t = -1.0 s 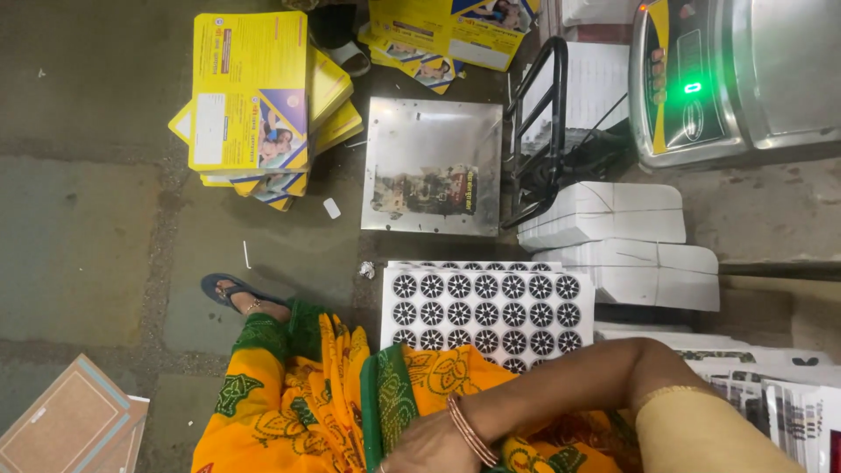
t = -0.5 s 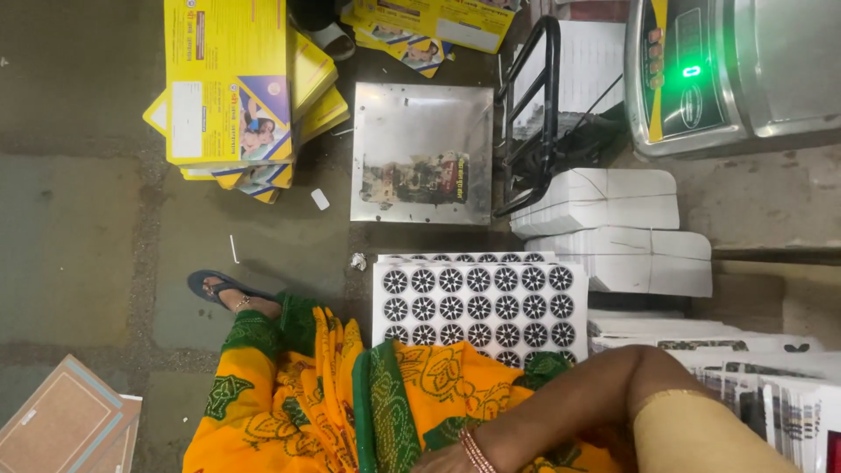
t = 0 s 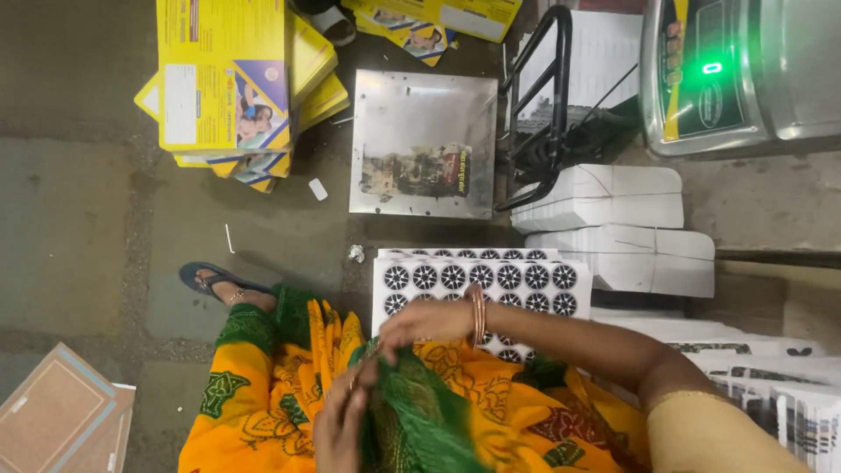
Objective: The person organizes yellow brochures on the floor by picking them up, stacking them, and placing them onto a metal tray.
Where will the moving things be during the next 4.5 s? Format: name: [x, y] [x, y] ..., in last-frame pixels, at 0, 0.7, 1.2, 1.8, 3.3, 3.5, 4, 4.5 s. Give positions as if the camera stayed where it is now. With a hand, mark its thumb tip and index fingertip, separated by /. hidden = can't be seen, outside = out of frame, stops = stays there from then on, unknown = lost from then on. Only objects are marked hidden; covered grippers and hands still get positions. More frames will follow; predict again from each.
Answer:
red bangle: hidden [450, 174] [430, 152] [438, 153] stops
red bangle: hidden hidden hidden hidden [395, 307] [430, 193] [453, 164] [445, 157]
left hand: [357, 429]/[355, 401] [430, 252]/[415, 248] [428, 256]/[411, 250] [428, 261]/[411, 252] [322, 384]/[326, 360] [409, 268]/[401, 245] [444, 253]/[428, 249] [449, 257]/[433, 248]
right hand: [386, 343]/[390, 357] [451, 187]/[451, 189] [434, 175]/[437, 175] [440, 212]/[438, 206] [394, 315]/[378, 314] [423, 181]/[428, 201] [444, 180]/[454, 179] [444, 167]/[446, 169]

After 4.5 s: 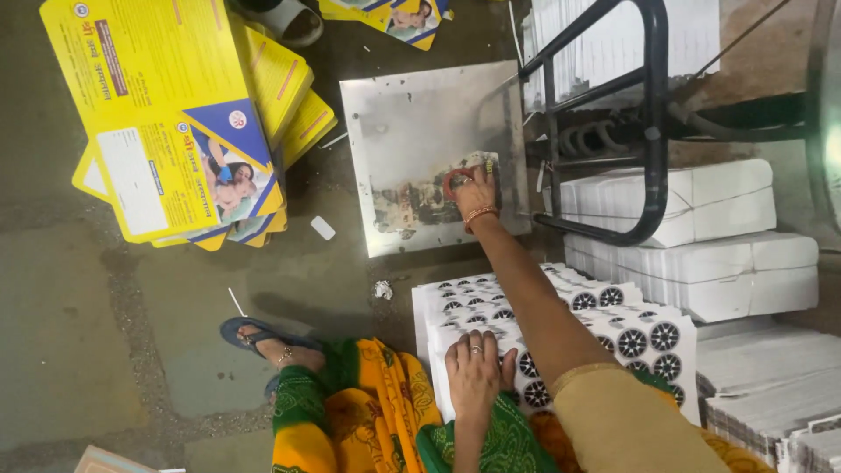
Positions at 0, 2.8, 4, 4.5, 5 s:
red bangle: hidden outside [479, 173] [447, 173] [460, 173]
left hand: [509, 349]/[483, 332] outside [519, 359]/[486, 347] [501, 340]/[471, 327] [508, 328]/[477, 315]
right hand: [466, 199]/[467, 199] outside [472, 189]/[467, 185] [462, 183]/[459, 175] [449, 210]/[441, 204]

